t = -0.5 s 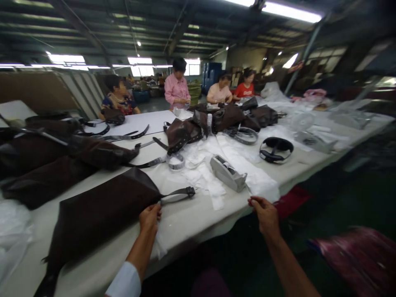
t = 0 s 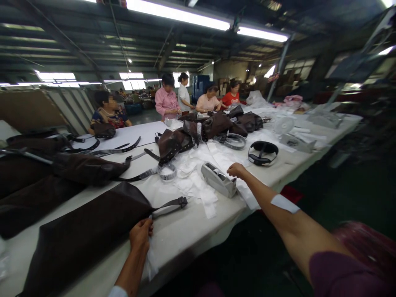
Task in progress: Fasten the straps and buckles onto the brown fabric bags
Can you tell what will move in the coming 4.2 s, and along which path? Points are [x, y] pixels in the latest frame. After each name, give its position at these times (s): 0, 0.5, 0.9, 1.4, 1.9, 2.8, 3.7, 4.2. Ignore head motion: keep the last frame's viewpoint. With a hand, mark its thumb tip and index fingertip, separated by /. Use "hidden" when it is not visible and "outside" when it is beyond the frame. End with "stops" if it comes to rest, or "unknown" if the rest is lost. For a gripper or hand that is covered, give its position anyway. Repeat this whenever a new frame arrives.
brown bag with straps: [87, 233] [90, 233] [90, 231] [89, 233] [88, 232] [99, 224] [92, 237] [89, 241]
short clear plastic sleeve: [151, 260] [150, 261] [149, 260] [149, 262] [149, 263] [152, 261] outside outside
left hand: [152, 219]/[150, 220] [152, 219]/[150, 220] [152, 220]/[150, 221] [152, 219]/[151, 221] [152, 220]/[150, 221] [151, 217]/[150, 220] [142, 247]/[145, 247] [140, 250]/[144, 249]
right hand: [228, 173]/[228, 175] [224, 176]/[225, 176] [224, 176]/[223, 175] [225, 170]/[227, 169] [237, 182]/[239, 181] [233, 195]/[234, 194] [140, 248]/[147, 249] [145, 246]/[148, 247]

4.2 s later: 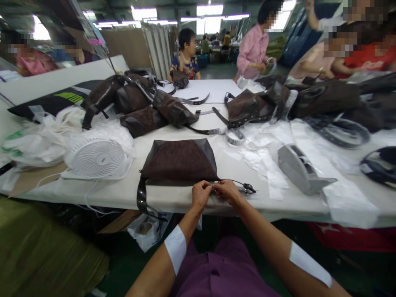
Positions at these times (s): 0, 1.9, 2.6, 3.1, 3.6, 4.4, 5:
short clear plastic sleeve: [200, 220] hidden [214, 192] [212, 218] [215, 221] [227, 211] [228, 210]

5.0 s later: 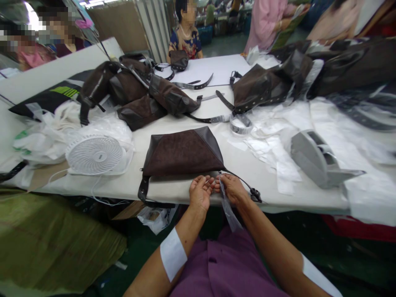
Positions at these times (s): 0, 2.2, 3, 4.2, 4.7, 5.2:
brown bag with straps: [183, 152] [184, 156] [183, 156] [187, 156] [186, 159] [186, 162]
short clear plastic sleeve: [228, 208] [209, 210] [201, 210] [219, 218] [221, 218] [223, 218]
left hand: [206, 178]/[201, 178] [211, 174]/[210, 172] [214, 179]/[213, 181] [215, 179]/[217, 180] unknown
right hand: [218, 176]/[218, 178] [213, 177]/[216, 181] [228, 183]/[227, 181] unknown

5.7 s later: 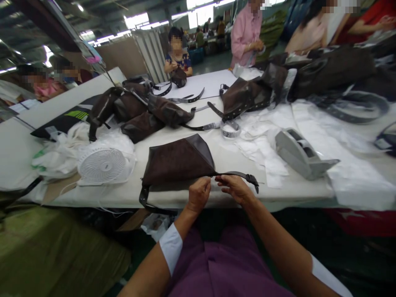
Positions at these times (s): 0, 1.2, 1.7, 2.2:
short clear plastic sleeve: hidden [210, 223] [207, 228] [203, 229]
left hand: [209, 184]/[214, 181] [211, 184]/[205, 184] [208, 189]/[202, 186] [209, 190]/[202, 186]
right hand: [221, 177]/[217, 178] [235, 215]/[228, 205] [216, 188]/[211, 187] [211, 188]/[212, 190]

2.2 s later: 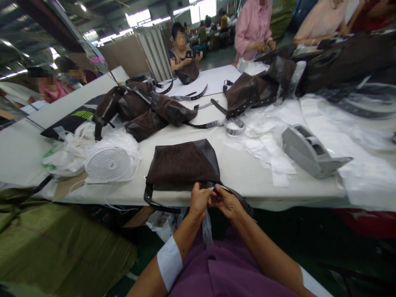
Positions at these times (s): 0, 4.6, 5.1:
brown bag with straps: [183, 163] [164, 130] [168, 146]
short clear plastic sleeve: [207, 227] [213, 171] [213, 171]
right hand: [215, 186]/[217, 188] [133, 150]/[136, 157] [324, 206]/[316, 196]

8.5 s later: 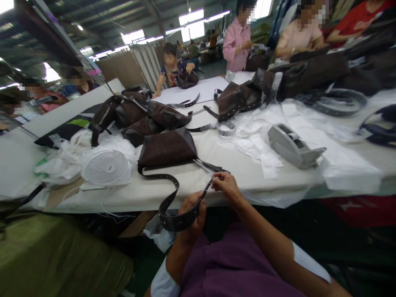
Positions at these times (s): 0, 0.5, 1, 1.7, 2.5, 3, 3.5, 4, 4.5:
brown bag with straps: [168, 148] [166, 147] [164, 148] [168, 148] [168, 151] [159, 154] [165, 154] [170, 155] [181, 165]
long clear plastic sleeve: [272, 197] [270, 200] [266, 202] [275, 197] [381, 259] [312, 258] [268, 257] [250, 240] [227, 230]
left hand: [203, 203]/[203, 192] [195, 200]/[196, 189] [188, 197]/[187, 187] [209, 196]/[207, 195] [274, 244]/[261, 230] [213, 207]/[210, 206] unknown
right hand: [212, 179]/[213, 179] [210, 178]/[210, 180] [208, 180]/[208, 182] [215, 189]/[213, 191] [264, 243]/[261, 254] unknown

